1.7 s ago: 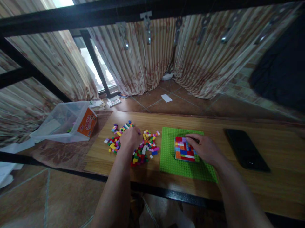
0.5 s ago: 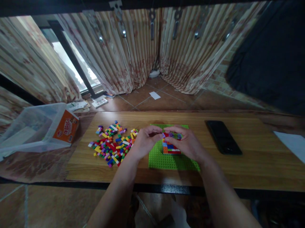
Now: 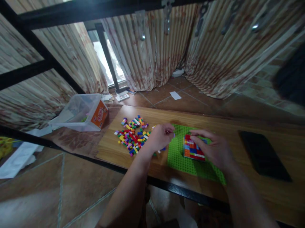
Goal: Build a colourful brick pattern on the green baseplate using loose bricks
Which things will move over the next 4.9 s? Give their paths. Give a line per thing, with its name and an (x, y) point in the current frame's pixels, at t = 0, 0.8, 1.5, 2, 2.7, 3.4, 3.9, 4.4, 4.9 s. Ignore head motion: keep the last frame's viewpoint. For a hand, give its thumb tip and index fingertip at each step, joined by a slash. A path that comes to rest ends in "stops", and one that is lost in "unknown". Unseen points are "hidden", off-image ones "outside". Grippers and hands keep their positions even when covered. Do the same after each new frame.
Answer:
blue brick: (163, 149) (163, 149) hidden hidden (164, 141) (188, 139) (200, 137) (198, 137) hidden
left hand: (173, 135)/(177, 134) (153, 139)/(159, 136) (162, 144)/(165, 147) (162, 142)/(164, 143) (162, 142)/(165, 143) (188, 138)/(185, 136) (191, 142)/(193, 133) (194, 146)/(197, 135) (195, 146)/(198, 135)
right hand: (191, 137)/(189, 134) (190, 136)/(187, 134) (197, 134)/(192, 132) (194, 136)/(191, 134) (195, 135)/(191, 134) (192, 139)/(187, 138) (205, 138)/(200, 136) (202, 138)/(197, 137) (202, 137)/(197, 137)

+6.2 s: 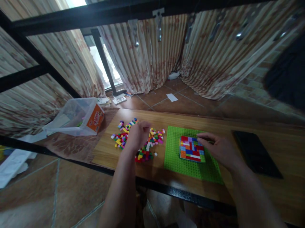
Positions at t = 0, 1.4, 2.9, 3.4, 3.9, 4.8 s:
blue brick: hidden (175, 136) hidden (195, 138) stops
left hand: (149, 130)/(153, 129) (176, 139)/(177, 138) (190, 149)/(194, 138) (189, 147)/(192, 136) (189, 147)/(185, 134) (135, 150)/(137, 147)
right hand: (198, 139)/(196, 137) (178, 137)/(174, 136) (196, 140)/(193, 139) (207, 135)/(201, 135) (196, 138)/(193, 140) (197, 138)/(195, 139)

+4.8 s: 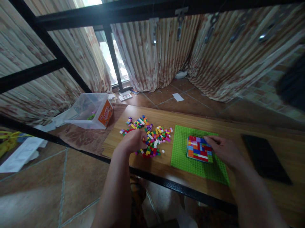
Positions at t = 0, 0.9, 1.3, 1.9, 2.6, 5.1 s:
small lavender brick: hidden hidden hidden (194, 134) (214, 140) (209, 143)
left hand: (143, 146)/(145, 144) (147, 129)/(147, 129) (152, 127)/(149, 129) (196, 133)/(193, 134) (190, 135)/(189, 132) (198, 141)/(196, 131)
right hand: (205, 138)/(202, 140) (204, 138)/(201, 140) (208, 135)/(202, 138) (200, 137)/(197, 130) (216, 142)/(212, 141) unknown

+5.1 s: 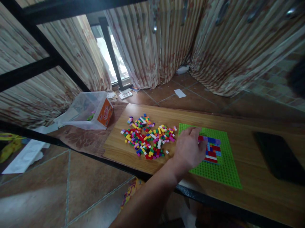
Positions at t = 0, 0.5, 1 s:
left hand: (205, 141)/(203, 129) (203, 138)/(200, 126) (167, 115)/(170, 114)

